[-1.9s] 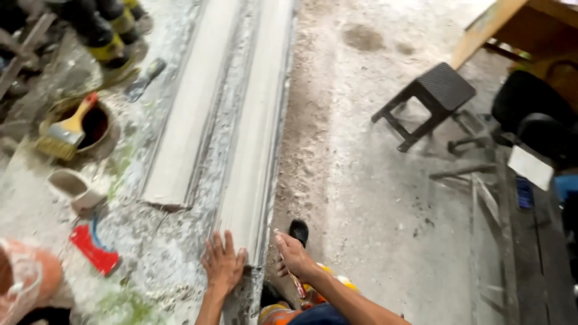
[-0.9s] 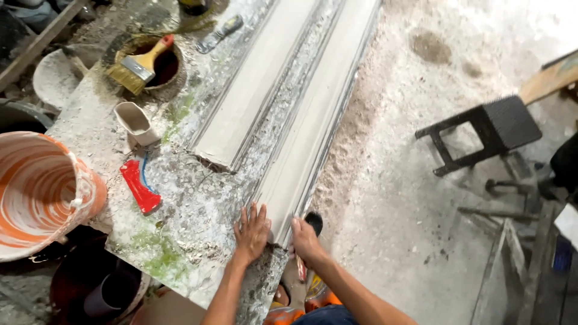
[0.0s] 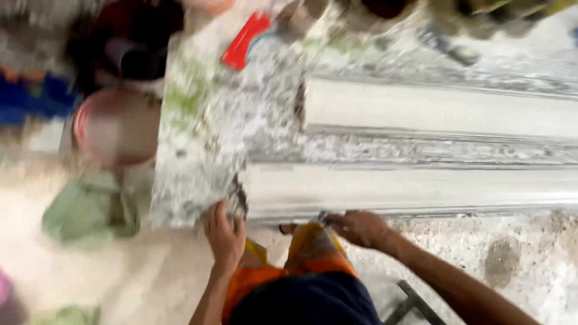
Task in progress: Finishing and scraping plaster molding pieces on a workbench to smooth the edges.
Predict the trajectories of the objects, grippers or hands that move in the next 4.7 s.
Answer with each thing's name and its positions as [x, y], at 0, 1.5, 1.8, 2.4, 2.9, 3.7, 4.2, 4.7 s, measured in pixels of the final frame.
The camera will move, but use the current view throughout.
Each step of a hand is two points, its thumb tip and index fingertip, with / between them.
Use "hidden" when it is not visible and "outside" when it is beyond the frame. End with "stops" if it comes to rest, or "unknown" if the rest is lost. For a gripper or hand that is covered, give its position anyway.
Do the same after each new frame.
red-handled metal scraper: [343, 223] [322, 230] [337, 229] [297, 229] [291, 214] [298, 207] [306, 229] [313, 234]
left hand: [239, 216]/[226, 202] [251, 223]/[249, 206] [246, 218]/[244, 201] [253, 212]/[247, 197] [264, 227]/[250, 205] [281, 231]/[279, 214] [230, 232]/[216, 224] [232, 230]/[222, 222]
right hand: [334, 236]/[326, 223] [319, 238]/[313, 229] [323, 234]/[320, 227] [291, 235]/[288, 227] [285, 214]/[295, 217] [297, 209]/[307, 213] [300, 234]/[284, 220] [309, 238]/[292, 225]

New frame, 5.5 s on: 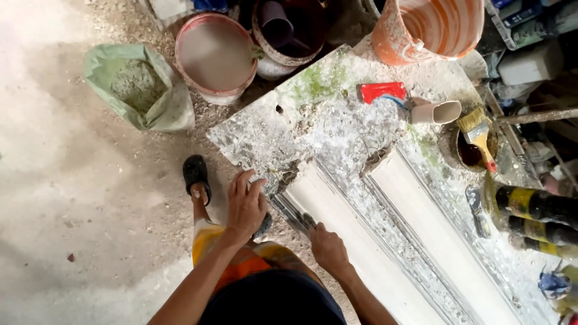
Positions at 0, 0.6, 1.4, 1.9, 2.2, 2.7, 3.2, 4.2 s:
red-handled metal scraper: [318, 235] [343, 256] [275, 154] [301, 149] [310, 187] [249, 212] [254, 205] [228, 213]
left hand: [262, 192]/[263, 180] [296, 220]/[300, 207] [220, 199]/[211, 187] [194, 206]/[187, 192] [175, 202]/[167, 186] [132, 264]/[127, 265] [120, 313]/[109, 312] [141, 305]/[132, 303]
right hand: [313, 235]/[309, 229] [338, 252]/[344, 258] [271, 155]/[269, 143] [297, 154]/[305, 137] [313, 195]/[307, 185] [249, 217]/[255, 215] [259, 208]/[259, 208] [233, 227]/[240, 210]

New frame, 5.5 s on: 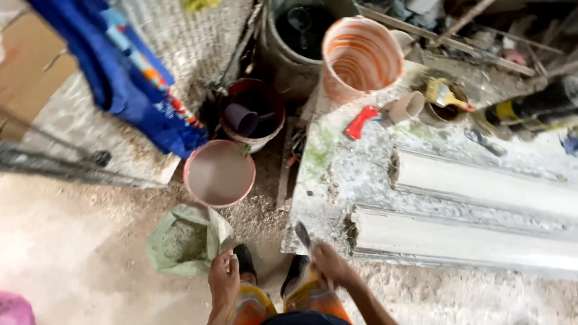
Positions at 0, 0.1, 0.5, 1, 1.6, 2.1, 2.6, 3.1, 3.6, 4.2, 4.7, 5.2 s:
red-handled metal scraper: [313, 251] [320, 278] [353, 297] [313, 266] [379, 255] [379, 257] [334, 254] [344, 247] [487, 253] [453, 251] [350, 245] [477, 258]
left hand: [233, 255]/[230, 251] [241, 245]/[238, 242] [317, 230]/[317, 218] [345, 232]/[354, 220] [339, 231]/[349, 221] [340, 232]/[351, 221] [341, 231]/[351, 220] [375, 225]/[384, 212] [409, 230]/[415, 218] [410, 226]/[417, 216] [387, 217]/[392, 205] [458, 225]/[463, 213]
right hand: [313, 248]/[314, 259] [322, 280]/[320, 276] [355, 282]/[346, 284] [330, 251]/[330, 251] [394, 248]/[386, 247] [401, 252]/[389, 250] [361, 248]/[362, 249] [370, 242]/[368, 246] [504, 245]/[493, 245] [469, 245]/[463, 245] [369, 239]/[368, 246] [490, 250]/[479, 250]

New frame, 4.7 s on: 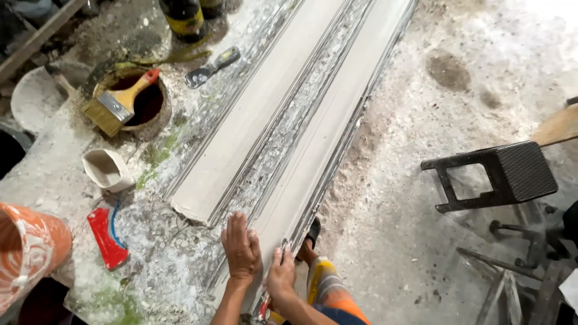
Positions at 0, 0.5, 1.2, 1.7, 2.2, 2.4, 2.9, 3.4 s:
red-handled metal scraper: [275, 278] [358, 114] [348, 116] [405, 15] outside [392, 42] outside outside
left hand: [252, 233]/[242, 214] [303, 139]/[293, 121] [336, 89]/[327, 75] [328, 99]/[321, 85] unknown
right hand: [279, 248]/[290, 245] [355, 94]/[352, 105] [349, 98]/[354, 95] outside/[399, 11] outside [393, 23]/[393, 32] outside outside

